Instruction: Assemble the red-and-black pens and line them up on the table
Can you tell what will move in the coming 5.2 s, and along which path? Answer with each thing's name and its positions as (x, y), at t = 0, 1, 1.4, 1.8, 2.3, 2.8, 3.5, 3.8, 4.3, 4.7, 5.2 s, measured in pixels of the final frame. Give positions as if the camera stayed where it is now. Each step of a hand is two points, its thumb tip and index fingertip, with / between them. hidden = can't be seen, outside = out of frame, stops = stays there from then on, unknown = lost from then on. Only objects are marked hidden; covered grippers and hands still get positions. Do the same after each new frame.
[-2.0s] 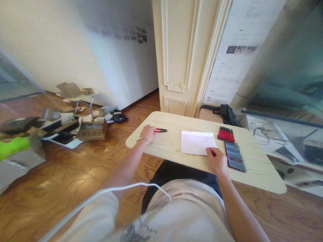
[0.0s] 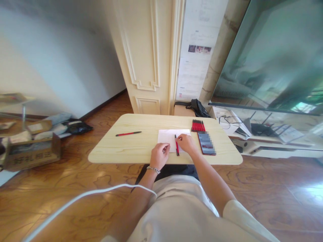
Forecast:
red-and-black pen: (177, 146) (176, 148) (176, 151) (176, 154) (176, 156) (176, 155) (175, 156) (175, 157) (172, 160) stops
left hand: (170, 147)/(171, 146) (179, 145)/(177, 147) (178, 147)/(177, 151) (178, 148)/(178, 151) (179, 149)/(178, 151) (179, 149)/(178, 151) (179, 149)/(178, 151) (179, 149)/(179, 149) (175, 149)/(175, 150) (173, 148)/(173, 149) (175, 149)/(175, 150)
right hand: (177, 139)/(178, 140) (177, 136)/(175, 138) (179, 136)/(174, 139) (179, 138)/(175, 139) (177, 139)/(176, 141) (178, 138)/(176, 140) (178, 140)/(175, 141) (179, 140)/(177, 139) (175, 134)/(176, 133) (173, 137)/(173, 140) (177, 136)/(178, 140)

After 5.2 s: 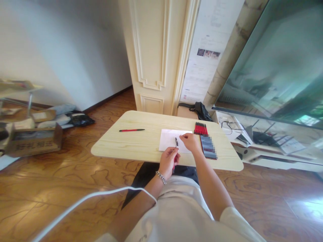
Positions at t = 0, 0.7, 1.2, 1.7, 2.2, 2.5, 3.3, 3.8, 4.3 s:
red-and-black pen: (175, 161) (177, 161) (175, 162) (176, 160) (177, 162) (178, 163) (177, 158) (185, 146) (188, 142)
thin pen ink refill: (176, 147) (182, 148) (182, 142) stops
right hand: (180, 136)/(181, 141) (182, 141)/(180, 144) (181, 139)/(183, 140) (180, 149)/(180, 157) (181, 151)/(177, 155) (184, 144)/(182, 144) (183, 149)/(182, 149) (186, 148)/(186, 147) (190, 143)/(189, 144)

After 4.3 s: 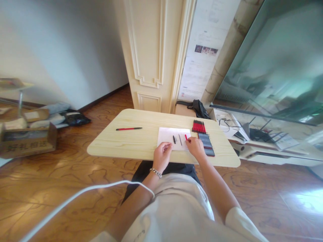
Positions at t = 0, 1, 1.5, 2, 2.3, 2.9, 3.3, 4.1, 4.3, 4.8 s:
red-and-black pen: (187, 140) (185, 140) (185, 140) (182, 140) (175, 142) stops
left hand: (174, 146)/(173, 145) (174, 151)/(176, 151) (176, 153)/(176, 153) (177, 149)/(177, 147) (177, 145)/(177, 144) stops
right hand: (188, 141)/(188, 142) (194, 142)/(192, 140) (185, 135)/(186, 138) (182, 134)/(182, 138) (180, 136)/(178, 139) (181, 139)/(181, 140) (181, 134)/(179, 133) (180, 140)/(177, 137) (182, 137)/(179, 135) (179, 137)/(181, 138)

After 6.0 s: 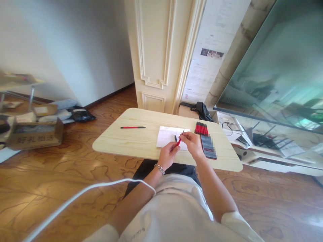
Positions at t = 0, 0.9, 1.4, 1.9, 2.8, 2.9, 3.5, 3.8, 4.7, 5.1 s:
thin pen ink refill: (182, 134) (176, 131) (176, 130) (176, 131) (181, 131) (181, 131) (179, 132) (180, 132) (181, 133) (180, 135)
right hand: (181, 137)/(181, 137) (178, 137)/(177, 137) (177, 137)/(176, 137) (178, 138)/(178, 137) (185, 123)/(184, 122) (186, 123)/(185, 122) (185, 127)/(184, 125) (186, 126)/(184, 125) (188, 127)/(184, 126) (186, 131)/(183, 126)

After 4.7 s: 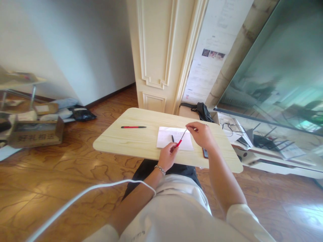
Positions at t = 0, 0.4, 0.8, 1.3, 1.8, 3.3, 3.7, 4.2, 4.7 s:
red-and-black pen: (178, 145) (178, 144) (176, 142) (177, 143) (177, 143) (180, 145) (181, 147) (181, 149) (181, 152)
black pen grip tip: (173, 138) (173, 138) (171, 136) (190, 123) (186, 126) (188, 138) (184, 138) (183, 139) (183, 142)
left hand: (179, 148)/(179, 146) (179, 147)/(179, 145) (178, 146)/(178, 145) (178, 147)/(179, 145) (179, 147)/(179, 145) (181, 150)/(177, 150) (182, 151)/(181, 153) (183, 153)/(182, 154) (184, 156)/(181, 158)
right hand: (189, 128)/(185, 127) (187, 132)/(184, 126) (172, 138)/(174, 139) (192, 120)/(192, 117) (189, 124)/(189, 120) (185, 137)/(188, 142) (187, 137)/(183, 138) (182, 139)/(181, 141) (181, 140)/(182, 143)

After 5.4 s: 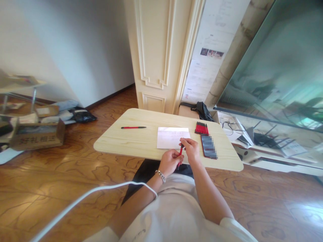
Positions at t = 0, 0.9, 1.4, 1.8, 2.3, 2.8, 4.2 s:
red-and-black pen: (181, 153) (191, 142) (195, 144) (193, 142) (182, 139) (180, 141) (194, 141)
black pen grip tip: (182, 144) (184, 146) (189, 149) (187, 147) (172, 138) (172, 142) (186, 149)
left hand: (184, 156)/(181, 158) (182, 152)/(181, 148) (166, 146)/(165, 143) (163, 145)/(162, 138) (167, 147)/(165, 144) stops
right hand: (183, 139)/(180, 142) (205, 134)/(199, 135) (207, 133)/(202, 136) (202, 129)/(197, 133) (179, 136)/(179, 139) (174, 143)/(173, 144) (205, 134)/(195, 139)

